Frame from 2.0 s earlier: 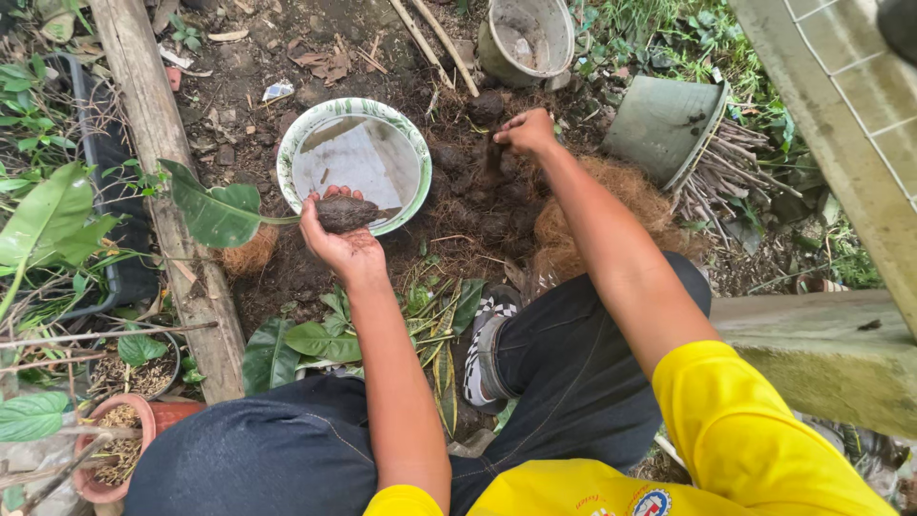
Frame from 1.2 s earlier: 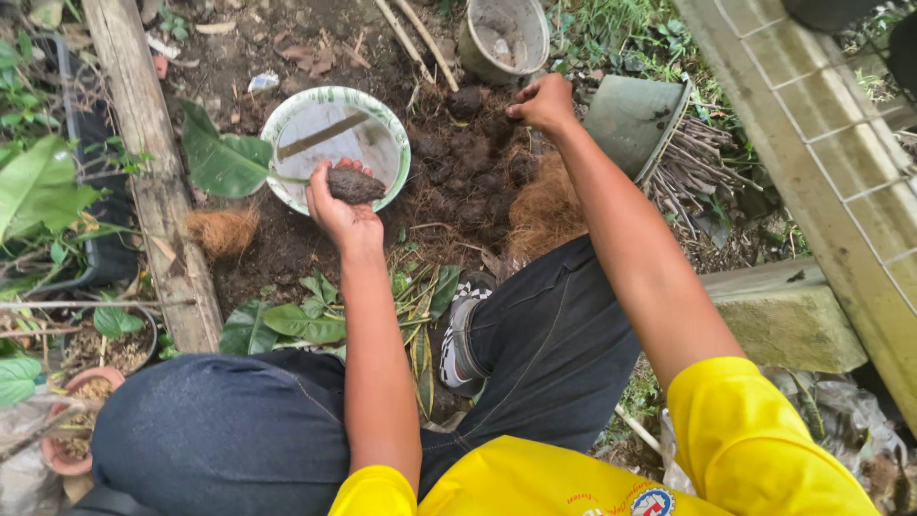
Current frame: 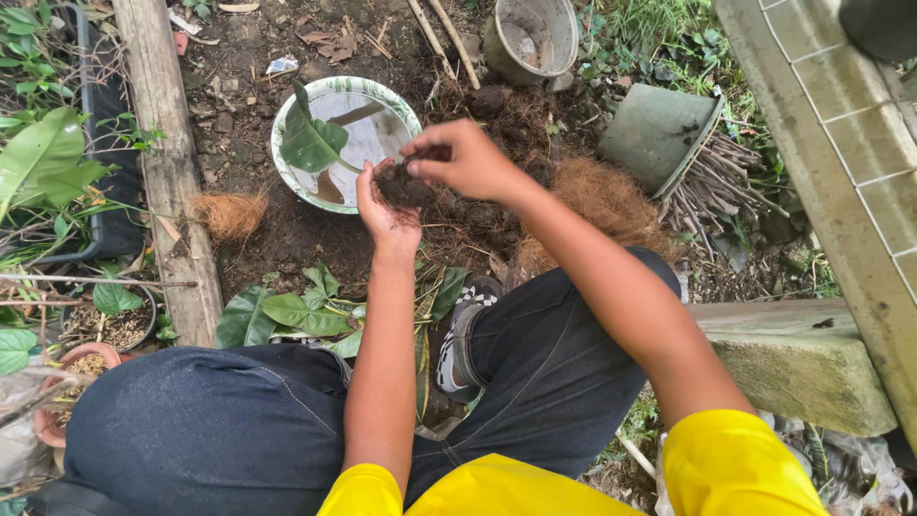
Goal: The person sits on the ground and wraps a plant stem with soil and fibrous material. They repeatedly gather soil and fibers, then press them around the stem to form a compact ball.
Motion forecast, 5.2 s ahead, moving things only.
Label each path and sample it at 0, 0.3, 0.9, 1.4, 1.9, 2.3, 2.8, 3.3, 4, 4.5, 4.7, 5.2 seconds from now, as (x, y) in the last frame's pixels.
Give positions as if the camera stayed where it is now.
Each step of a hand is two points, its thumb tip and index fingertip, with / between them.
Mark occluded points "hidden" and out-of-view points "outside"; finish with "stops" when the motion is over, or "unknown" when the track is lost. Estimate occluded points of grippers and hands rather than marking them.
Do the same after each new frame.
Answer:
leafy plant cutting with soil ball: (400, 185) (393, 190) (377, 192) (361, 193) (382, 182) (371, 197) (384, 195) (365, 194) (378, 187) (393, 198) (385, 194) (378, 198)
left hand: (362, 168)/(387, 163) (369, 162)/(375, 167) (352, 165)/(356, 168) (375, 169)/(366, 179) (351, 167)/(361, 151) (363, 171)/(345, 171) (350, 165)/(363, 168) (345, 158)/(344, 171) (380, 169)/(371, 162) (414, 200)/(410, 167) (408, 190)/(398, 173) (347, 172)/(365, 172)
right hand: (411, 170)/(402, 154) (409, 204)/(394, 190) (412, 215)/(384, 182) (426, 185)/(408, 159) (393, 196)/(390, 159) (394, 198)/(385, 169) (390, 219)/(387, 176) (400, 179)/(397, 149) (408, 186)/(401, 142) (401, 240)/(382, 175) (405, 231)/(384, 167) (427, 145)/(429, 113)

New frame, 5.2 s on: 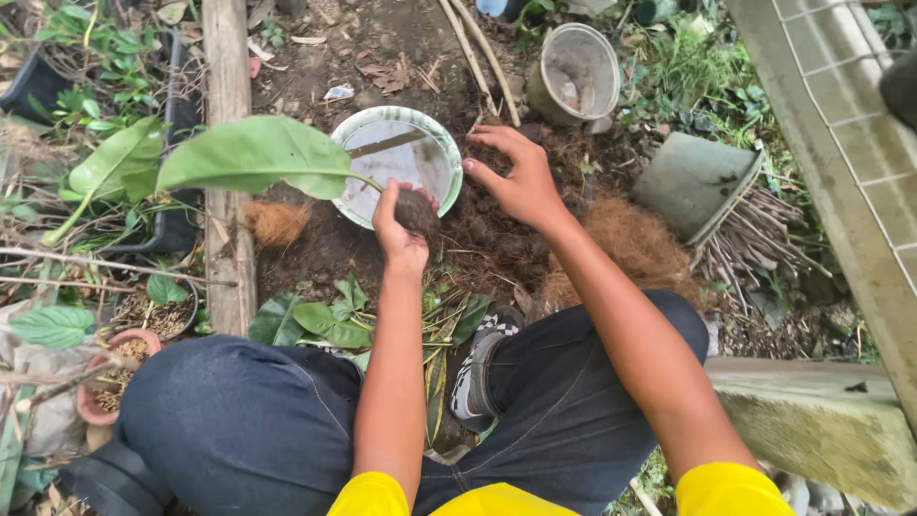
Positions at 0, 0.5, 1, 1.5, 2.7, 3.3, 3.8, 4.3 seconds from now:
leafy plant cutting with soil ball: (414, 209) (418, 190) (417, 183) (410, 183) (425, 183) (412, 179) (398, 200) (389, 201)
left hand: (387, 182)/(404, 184) (398, 171)/(407, 164) (391, 170)/(398, 160) (384, 174)/(387, 160) (405, 177)/(401, 170) (387, 169)/(399, 153) (382, 170)/(383, 177) (364, 173)/(370, 179)
right hand: (468, 164)/(473, 135) (473, 168)/(476, 148) (436, 205)/(440, 178) (434, 203)/(437, 179) (437, 204)/(448, 169) (419, 211)/(424, 171) (455, 175)/(461, 138) (530, 175)/(534, 169)

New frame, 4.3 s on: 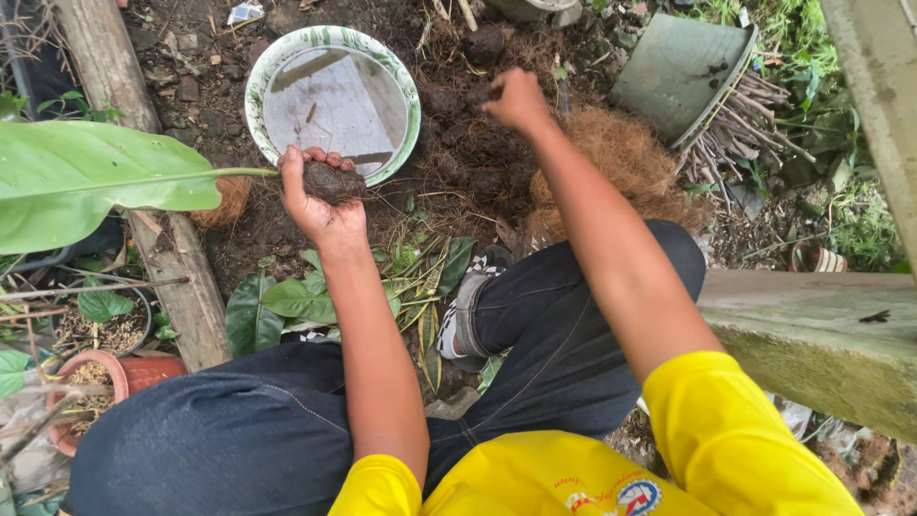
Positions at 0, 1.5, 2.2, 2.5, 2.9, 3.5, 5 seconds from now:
leafy plant cutting with soil ball: (328, 181) (343, 175) (359, 169) (380, 163) (360, 171) (369, 157) (361, 154)
left hand: (288, 153)/(298, 158) (311, 142)/(323, 150) (314, 142)/(348, 143) (336, 144)/(371, 134) (362, 143)/(354, 142) (377, 137)/(368, 130) (337, 149)/(351, 134)
right hand: (485, 110)/(488, 101) (507, 108)/(508, 104) (518, 69)/(510, 60) (428, 151)/(417, 133) (405, 204)/(382, 176) (395, 185)/(400, 124) (421, 190)/(367, 153)

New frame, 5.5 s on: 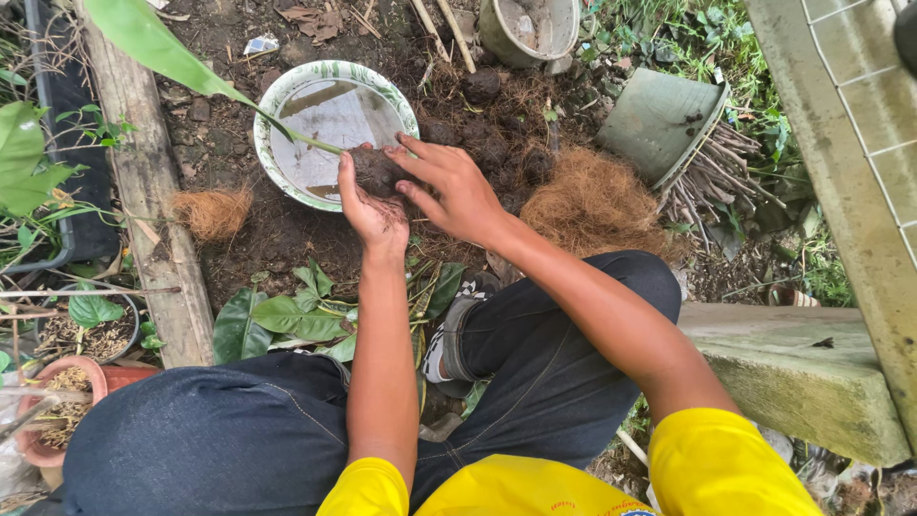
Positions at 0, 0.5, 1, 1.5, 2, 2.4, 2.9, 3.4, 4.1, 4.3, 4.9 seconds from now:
leafy plant cutting with soil ball: (375, 171) (390, 184) (381, 183) (367, 190) (383, 191) (374, 190) (376, 185) (355, 186) stops
left hand: (337, 157)/(366, 141) (354, 154)/(380, 148) (360, 155)/(358, 157) (351, 157)/(327, 148) (350, 157)/(365, 157) (349, 164)/(352, 168) (347, 163)/(356, 165) (319, 159)/(329, 168) stops
right hand: (406, 192)/(391, 153) (401, 208)/(398, 165) (396, 201)/(390, 166) (414, 178)/(402, 147) (402, 210)/(391, 172) (407, 199)/(396, 168) (413, 206)/(398, 169) (486, 100)/(489, 88) (498, 150)/(503, 152) (501, 141)/(503, 146) (500, 127)/(507, 127)

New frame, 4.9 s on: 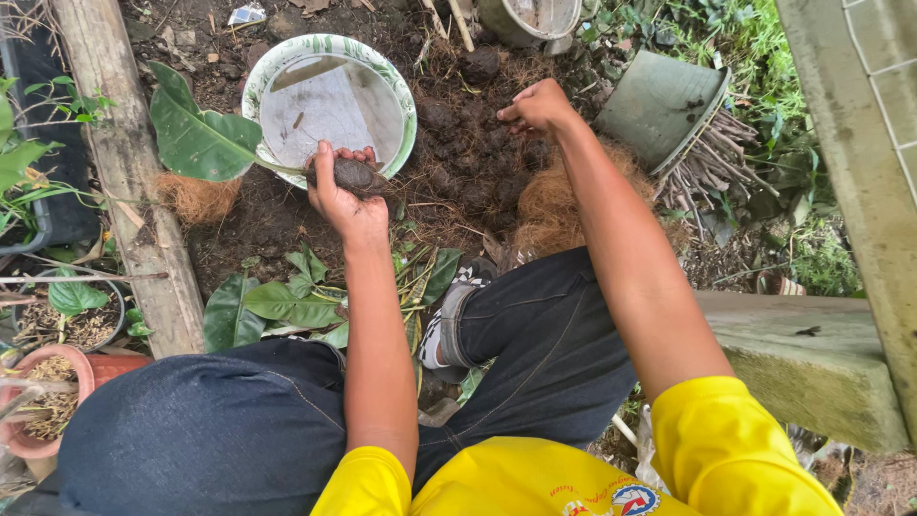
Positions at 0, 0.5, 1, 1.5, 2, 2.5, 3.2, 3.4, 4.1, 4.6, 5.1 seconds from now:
leafy plant cutting with soil ball: (351, 175) (351, 176) (357, 177) (359, 179) (359, 177) (370, 179) (372, 175) (378, 172) (393, 171) (384, 166) (371, 169)
left hand: (321, 146)/(327, 153) (325, 148)/(329, 155) (333, 151)/(337, 157) (334, 151)/(338, 159) (337, 149)/(338, 155) (345, 150)/(352, 161) (348, 148)/(360, 148) (339, 148)/(361, 150) (360, 143)/(378, 141) (348, 151)/(367, 146) (345, 158)/(347, 147)
right hand: (500, 114)/(506, 115) (512, 108)/(522, 105) (502, 111)/(507, 110) (504, 124)/(507, 123) (505, 124)/(508, 122) (505, 110)/(510, 110) (413, 212)/(380, 174) (402, 188)/(397, 138) (404, 175)/(419, 109) (398, 193)/(410, 108) (412, 193)/(379, 158)

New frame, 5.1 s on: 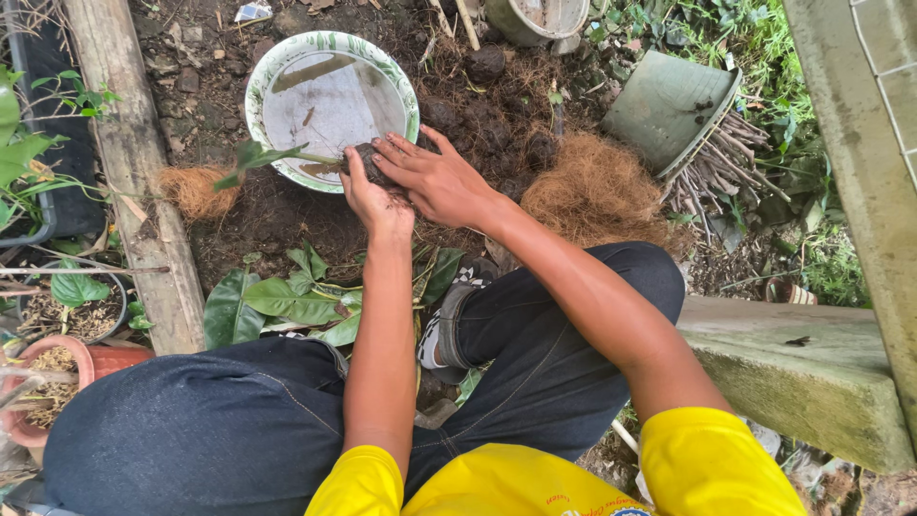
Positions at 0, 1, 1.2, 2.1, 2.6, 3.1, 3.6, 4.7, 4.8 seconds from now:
leafy plant cutting with soil ball: (372, 163) (382, 154) (386, 156) (365, 182) (372, 179) (364, 175) (347, 178) (361, 170) (361, 171)
left hand: (347, 152)/(349, 142) (360, 139)/(368, 135) (363, 142)/(369, 133) (349, 146)/(345, 150) (337, 149)/(353, 143) (332, 144)/(339, 156) (312, 141)/(322, 151) (330, 137)/(334, 147) (329, 137)/(334, 149)
right hand: (413, 188)/(380, 152) (391, 178)/(405, 117) (394, 166)/(408, 112) (400, 167)/(398, 126) (385, 189)/(385, 147) (397, 203)/(375, 163) (455, 98)/(450, 75) (467, 178)/(469, 160) (466, 169)/(471, 158)

